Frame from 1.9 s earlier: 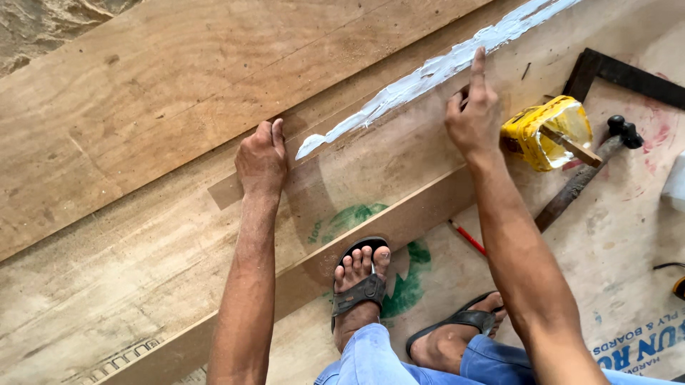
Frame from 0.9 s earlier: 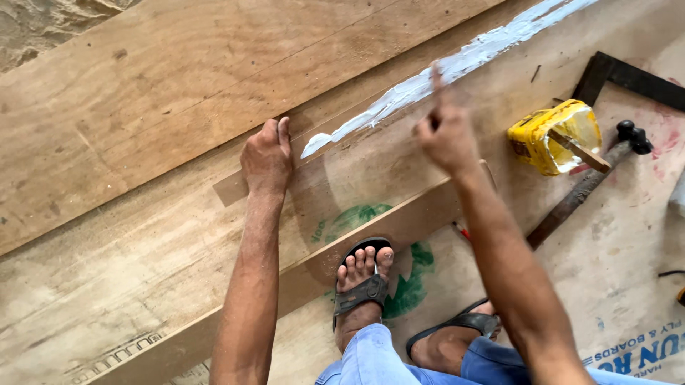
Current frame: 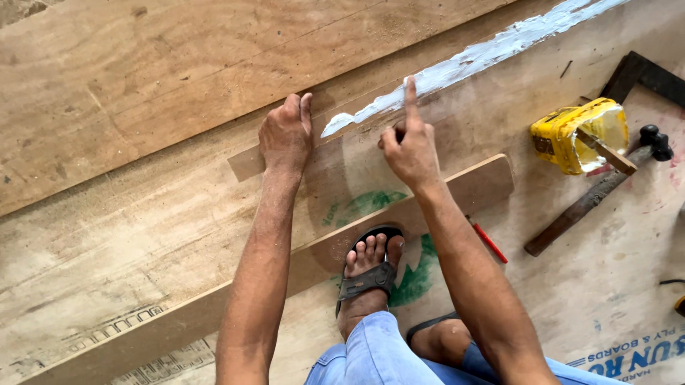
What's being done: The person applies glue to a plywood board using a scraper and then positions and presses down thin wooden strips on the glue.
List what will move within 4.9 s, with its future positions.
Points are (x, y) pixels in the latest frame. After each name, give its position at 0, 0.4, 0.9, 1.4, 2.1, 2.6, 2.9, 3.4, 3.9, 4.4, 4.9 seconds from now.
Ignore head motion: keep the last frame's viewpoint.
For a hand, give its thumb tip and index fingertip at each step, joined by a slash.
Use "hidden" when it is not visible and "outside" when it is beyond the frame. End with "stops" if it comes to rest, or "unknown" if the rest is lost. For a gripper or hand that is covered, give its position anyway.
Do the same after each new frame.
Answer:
thin wooden strip: (447, 72) (442, 75) (436, 76) (435, 77) (432, 79) (433, 78) (431, 78) (433, 76) (436, 74) (453, 64) (420, 80)
left hand: (308, 95)/(298, 113) (307, 97)/(299, 117) (306, 97)/(297, 116) (306, 99)/(299, 118) (307, 98)/(298, 117) (304, 99)/(298, 120) (305, 98)/(298, 119) (303, 97)/(297, 118) (301, 95)/(296, 112) (302, 102)/(296, 107) (235, 169)/(246, 173)
right hand: (391, 127)/(418, 80) (357, 150)/(377, 96) (363, 147)/(382, 97) (359, 162)/(371, 113) (355, 174)/(363, 126) (418, 132)/(426, 87) (428, 114)/(441, 66) (366, 150)/(373, 102) (332, 159)/(341, 108) (345, 140)/(320, 84) (333, 140)/(301, 93)

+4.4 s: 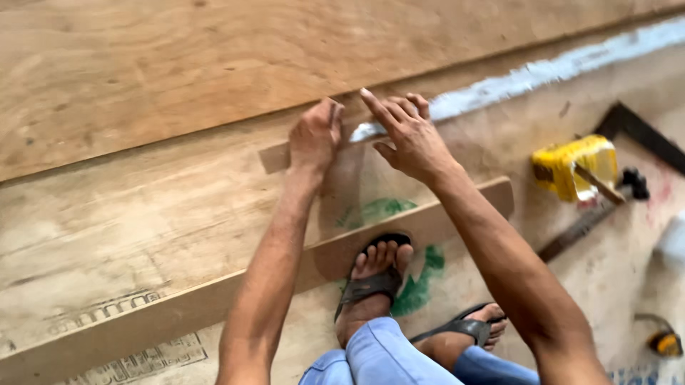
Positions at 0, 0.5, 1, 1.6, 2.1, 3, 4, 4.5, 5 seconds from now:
thin wooden strip: (487, 92) (467, 98) (449, 112) (448, 112) (446, 109) (436, 108) (436, 101) stops
left hand: (343, 104)/(335, 108) (264, 156)/(271, 162) (260, 154)/(270, 172) (256, 156)/(268, 170) (257, 158)/(269, 170) (258, 154)/(270, 166) (263, 154)/(273, 169) (265, 157)/(274, 170) (264, 160)/(273, 171)
right hand: (377, 145)/(369, 89) (365, 143)/(345, 95) (289, 163)/(254, 146) (296, 157)/(268, 147) (326, 154)/(298, 139) (287, 181)/(269, 141) (336, 165)/(341, 134) (346, 160)/(370, 116) (343, 157)/(371, 115)

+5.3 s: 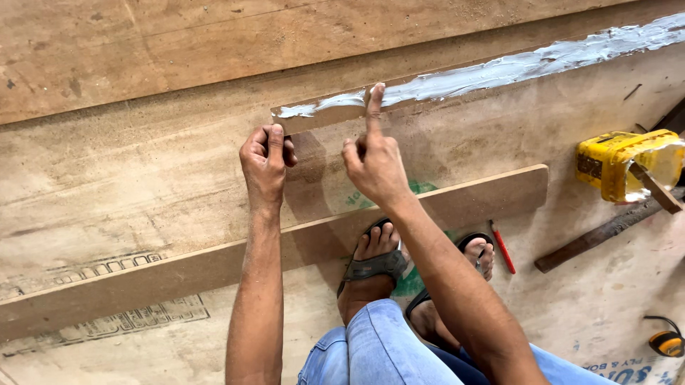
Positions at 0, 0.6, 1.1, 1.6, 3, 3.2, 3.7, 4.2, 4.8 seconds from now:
thin wooden strip: (496, 72) (498, 72) (499, 73) (497, 77) (517, 74) (559, 79) stops
yellow plastic glue tub: (629, 166) (629, 166) (629, 166) (629, 166) (629, 166) (629, 166) (636, 167) (624, 146) (608, 145)
flat narrow scraper: (655, 187) (655, 187) (655, 187) (655, 187) (655, 187) (655, 187) (669, 197) (635, 195) (595, 165)
left hand: (278, 127)/(287, 141) (277, 125)/(288, 143) (277, 125)/(288, 143) (277, 123)/(287, 142) (286, 128)/(269, 115) (436, 158)/(425, 127) (614, 199)/(666, 135) (601, 188)/(652, 124) (581, 182)/(632, 131)
right hand: (351, 141)/(389, 88) (396, 137)/(436, 93) (359, 157)/(382, 110) (368, 144)/(388, 101) outside (674, 223)/outside outside (672, 227)/outside (622, 186)/(636, 173)

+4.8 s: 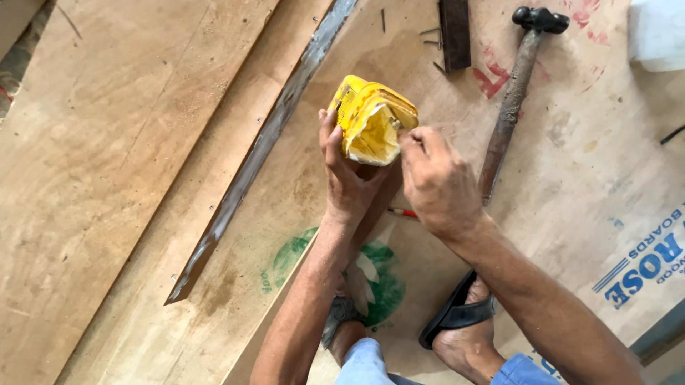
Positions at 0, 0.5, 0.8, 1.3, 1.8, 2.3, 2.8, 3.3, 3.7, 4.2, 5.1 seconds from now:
thin wooden strip: (270, 130) (270, 130) (270, 130) (270, 130) (270, 130) (270, 130) (252, 170) (253, 173) (252, 173) (246, 176) (279, 142)
yellow plastic glue tub: (372, 120) (371, 120) (371, 120) (362, 122) (372, 109) (385, 82) stops
flat narrow scraper: (397, 128) (374, 146) (372, 149) (355, 149) (407, 147) (409, 126) (244, 223) (240, 258) (230, 266) (255, 239) (332, 153)
left hand: (398, 155)/(340, 129) (391, 150)/(335, 133) (390, 150)/(336, 135) (364, 151)/(327, 141) (399, 145)/(327, 119) (281, 248)/(262, 236) (187, 316)/(186, 313) (181, 306)/(196, 297) (180, 306)/(195, 296) (178, 309)/(193, 299) (191, 317)/(192, 312)
right hand: (403, 154)/(401, 134) (383, 170)/(384, 161) (378, 166)/(381, 156) (359, 164)/(363, 158) (438, 191)/(437, 172) (424, 214)/(404, 193) (242, 264)/(236, 263) (238, 283)/(222, 275) (232, 290)/(216, 290) (205, 293)/(189, 288) (345, 205)/(339, 192)

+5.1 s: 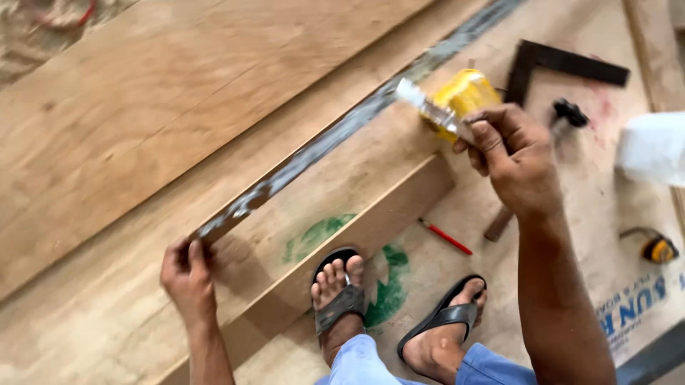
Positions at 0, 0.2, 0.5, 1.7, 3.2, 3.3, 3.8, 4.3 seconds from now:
thin wooden strip: (358, 117) (353, 118) (345, 121) (366, 93) (352, 99) (350, 97) (355, 99) (346, 98)
flat narrow scraper: (439, 114) (511, 86) (534, 114) (315, 148) (289, 151) (288, 141) (274, 175) (275, 210)
left hand: (195, 243)/(196, 240) (198, 245)/(197, 240) (202, 247)/(192, 237) (197, 223)/(209, 230) (192, 210)/(200, 222) (191, 210)/(201, 219) (192, 202)/(202, 205) (188, 201)/(199, 206)
right hand: (473, 126)/(468, 120) (530, 124)/(536, 102) (568, 141)/(558, 130) (344, 178)/(340, 168) (320, 182)/(322, 179) (318, 177)/(322, 173) (294, 216)/(294, 205) (309, 248)/(308, 236)

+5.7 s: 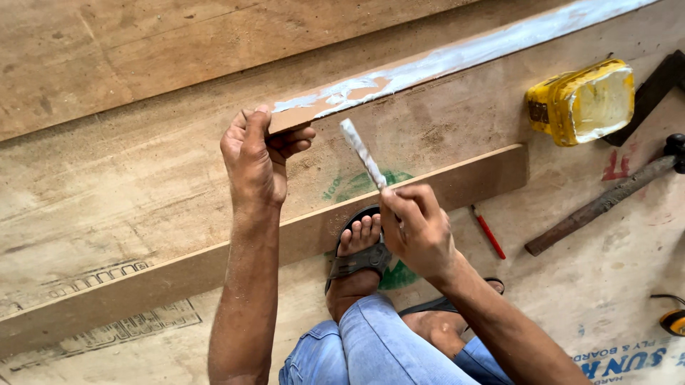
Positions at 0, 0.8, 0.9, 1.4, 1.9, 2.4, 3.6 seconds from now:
thin wooden strip: (467, 53) (467, 49) (472, 47) (498, 36) (491, 40) (466, 45) (467, 44)
flat narrow scraper: (366, 158) (622, 127) (624, 127) (632, 125) stops
left hand: (262, 107)/(274, 113) (274, 108)/(280, 114) (274, 106)/(280, 113) (288, 97)/(291, 110) (288, 98)/(293, 108) (285, 100)/(292, 110) (282, 102)/(290, 109)
right hand: (383, 204)/(389, 194) (657, 129)/outside (608, 123)/(636, 113) (372, 131)/(405, 77) (352, 141)/(365, 83) (324, 149)/(338, 87) (363, 135)/(375, 80)

